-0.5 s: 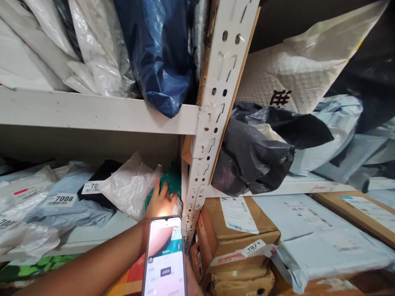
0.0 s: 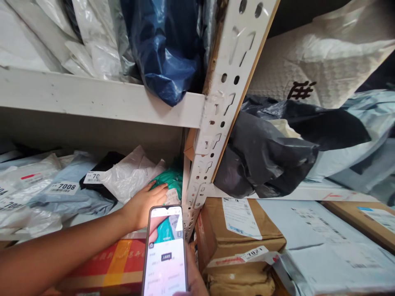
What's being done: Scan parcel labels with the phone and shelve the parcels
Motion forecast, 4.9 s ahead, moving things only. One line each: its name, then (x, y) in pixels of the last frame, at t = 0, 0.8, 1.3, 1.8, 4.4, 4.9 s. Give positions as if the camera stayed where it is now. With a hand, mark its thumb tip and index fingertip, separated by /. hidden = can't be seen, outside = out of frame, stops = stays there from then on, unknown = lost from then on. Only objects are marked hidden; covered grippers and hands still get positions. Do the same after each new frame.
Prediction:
left hand: (165, 213)/(166, 202) (162, 209)/(170, 197) (163, 208)/(169, 199) (163, 209)/(170, 199) (175, 203)/(178, 183) (169, 193)/(176, 179)
right hand: (175, 285)/(161, 230) (177, 275)/(175, 222) outside/(172, 226) outside/(170, 226) unknown

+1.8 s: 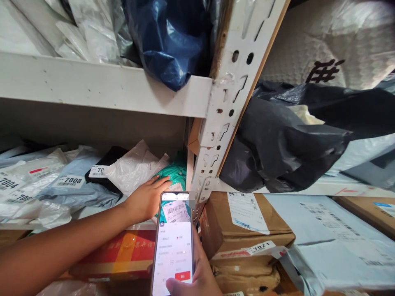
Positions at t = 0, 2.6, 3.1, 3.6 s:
smartphone: (174, 243) hidden hidden outside
left hand: (167, 202)/(174, 193) (179, 197)/(182, 177) (173, 187)/(179, 173) (182, 203)/(183, 187)

